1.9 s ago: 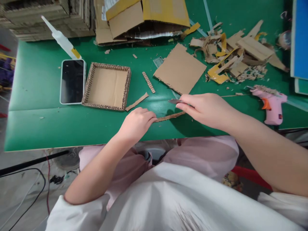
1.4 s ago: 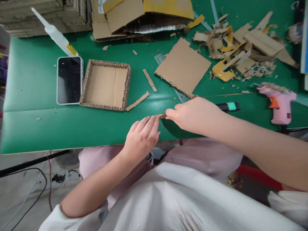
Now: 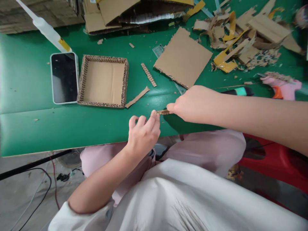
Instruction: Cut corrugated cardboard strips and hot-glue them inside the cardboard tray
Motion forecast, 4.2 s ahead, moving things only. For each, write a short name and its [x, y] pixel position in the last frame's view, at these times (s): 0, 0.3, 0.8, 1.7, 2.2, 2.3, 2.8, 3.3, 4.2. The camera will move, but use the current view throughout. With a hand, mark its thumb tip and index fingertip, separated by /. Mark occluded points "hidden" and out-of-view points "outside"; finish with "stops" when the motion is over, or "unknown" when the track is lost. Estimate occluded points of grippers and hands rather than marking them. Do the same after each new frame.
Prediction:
black and teal utility knife: [216, 98] [224, 100] [216, 102] [223, 98] [223, 98] [223, 98] [223, 98] [223, 98] [229, 92]
long split corrugated cardboard strip: [162, 113] [163, 112] [170, 112] [172, 66] [161, 73] [160, 73] [161, 77] [160, 80] [168, 103]
small piece of yellow tape: hidden hidden hidden [182, 94] hidden hidden hidden hidden [178, 101]
left hand: [155, 125]/[160, 115] [155, 124]/[160, 116] [163, 115]/[159, 115] [181, 88]/[171, 89] [175, 87]/[170, 93] [176, 87]/[170, 94] [172, 91]/[169, 96] [170, 88]/[164, 87] [173, 123]/[170, 105]
right hand: [179, 108]/[176, 111] [186, 108]/[182, 110] [197, 105]/[202, 102] [191, 79]/[184, 80] [176, 87]/[174, 89] [177, 87]/[175, 89] [175, 89]/[171, 89] [173, 91]/[170, 90] [222, 96]/[213, 79]

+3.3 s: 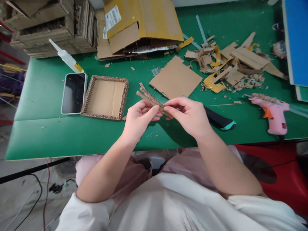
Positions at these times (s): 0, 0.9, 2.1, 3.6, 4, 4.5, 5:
black and teal utility knife: [213, 116] [216, 111] [203, 124] [206, 131] [206, 111] [223, 119] [223, 119]
long split corrugated cardboard strip: [152, 99] [161, 118] [160, 121] [159, 121] [165, 122] [163, 113] [161, 121]
left hand: [160, 106]/[156, 105] [165, 137]/[163, 120] [166, 148]/[164, 125] [175, 146]/[171, 125] [165, 124]/[166, 123] [164, 105]/[165, 107] [164, 105]/[159, 112]
right hand: [164, 109]/[162, 107] [209, 115]/[201, 100] [185, 123]/[182, 123] [198, 130]/[196, 129] [197, 113]/[197, 101] [170, 103]/[169, 102] [162, 104]/[165, 108]

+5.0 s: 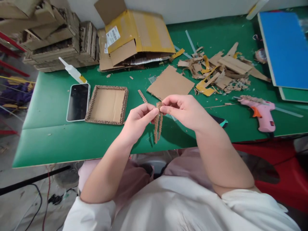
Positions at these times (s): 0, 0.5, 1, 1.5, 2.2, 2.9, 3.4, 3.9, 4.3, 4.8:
long split corrugated cardboard strip: [158, 123] [155, 122] [156, 120] [164, 87] [159, 74] [156, 73] [162, 73] [163, 64] [167, 70] [166, 86]
small piece of yellow tape: hidden hidden hidden hidden [157, 105] [156, 107] [159, 108] [159, 107] [159, 113] [158, 115]
left hand: [160, 109]/[156, 115] [156, 110]/[154, 114] [158, 112]/[154, 115] [153, 114]/[151, 107] [155, 114]/[150, 112] [154, 114]/[147, 108] [158, 116]/[150, 111] [157, 117]/[145, 103] [158, 117]/[146, 101] [158, 115]/[150, 102]
right hand: [159, 108]/[161, 112] [157, 113]/[160, 116] [159, 113]/[160, 117] [158, 117]/[156, 112] [160, 116]/[157, 116] [161, 114]/[157, 117] [165, 113]/[160, 118] [160, 115]/[158, 117] [163, 111]/[162, 116] [178, 100]/[174, 105]

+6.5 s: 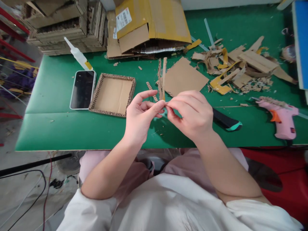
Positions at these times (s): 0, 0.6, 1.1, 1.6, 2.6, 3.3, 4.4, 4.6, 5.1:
long split corrugated cardboard strip: [162, 80] [175, 85] [174, 85] [179, 91] [181, 88] [185, 89] [183, 85] [179, 84] [173, 110]
small piece of yellow tape: [163, 96] [168, 99] [167, 100] [167, 104] [170, 102] [175, 100] [196, 87] [216, 77] [223, 79]
left hand: [167, 101]/[157, 93] [168, 106]/[157, 89] [169, 107]/[158, 90] [169, 108]/[158, 89] [168, 106]/[161, 90] [164, 107]/[160, 92] [161, 104]/[155, 95] [157, 101]/[152, 93] [155, 113]/[163, 107]
right hand: [169, 107]/[165, 109] [172, 103]/[170, 108] [170, 104]/[167, 110] [171, 105]/[169, 110] [173, 103]/[173, 105] [177, 99]/[179, 101] [196, 87]/[197, 88] [218, 80]/[220, 75] [259, 80]/[266, 76]

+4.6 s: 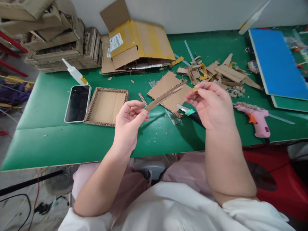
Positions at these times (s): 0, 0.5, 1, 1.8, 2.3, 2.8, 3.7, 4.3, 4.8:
long split corrugated cardboard strip: [165, 97] [164, 118] [165, 119] [164, 103] [156, 124] [149, 118] [153, 129] stops
small piece of yellow tape: [195, 90] [202, 90] [207, 90] [204, 90] [200, 92] [199, 91] [161, 118] [172, 108] [182, 100]
left hand: [148, 112]/[143, 105] [148, 122]/[155, 116] [155, 123]/[157, 121] [151, 114]/[150, 115] [152, 115]/[150, 113] [150, 115]/[151, 110] [161, 120]/[161, 121] [157, 118]/[156, 119] [150, 116]/[153, 112]
right hand: [197, 92]/[198, 88] [231, 90]/[234, 87] [215, 88]/[214, 84] [203, 91]/[206, 89] [200, 94]/[202, 89] [201, 96]/[207, 85] [162, 117]/[168, 111] [159, 117]/[154, 113] [183, 101]/[180, 105]

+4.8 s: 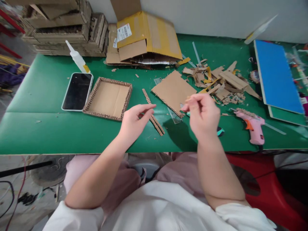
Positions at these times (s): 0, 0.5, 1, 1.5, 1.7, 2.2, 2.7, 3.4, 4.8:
long split corrugated cardboard strip: [156, 123] [156, 123] [150, 127] [154, 122] [158, 122] [160, 130] [158, 130] [159, 126] [162, 140]
left hand: [154, 111]/[157, 108] [154, 116]/[150, 108] [151, 118]/[152, 113] [159, 113]/[155, 112] [160, 112]/[156, 114] [163, 115]/[159, 120] [161, 117]/[157, 122] [159, 115]/[157, 120] [166, 123]/[159, 130]
right hand: [189, 99]/[185, 103] [223, 95]/[224, 82] [221, 98]/[218, 86] [216, 93]/[214, 85] [191, 98]/[187, 95] [162, 114]/[160, 116] [163, 118]/[162, 119] [163, 117]/[161, 118] [168, 124]/[167, 127]

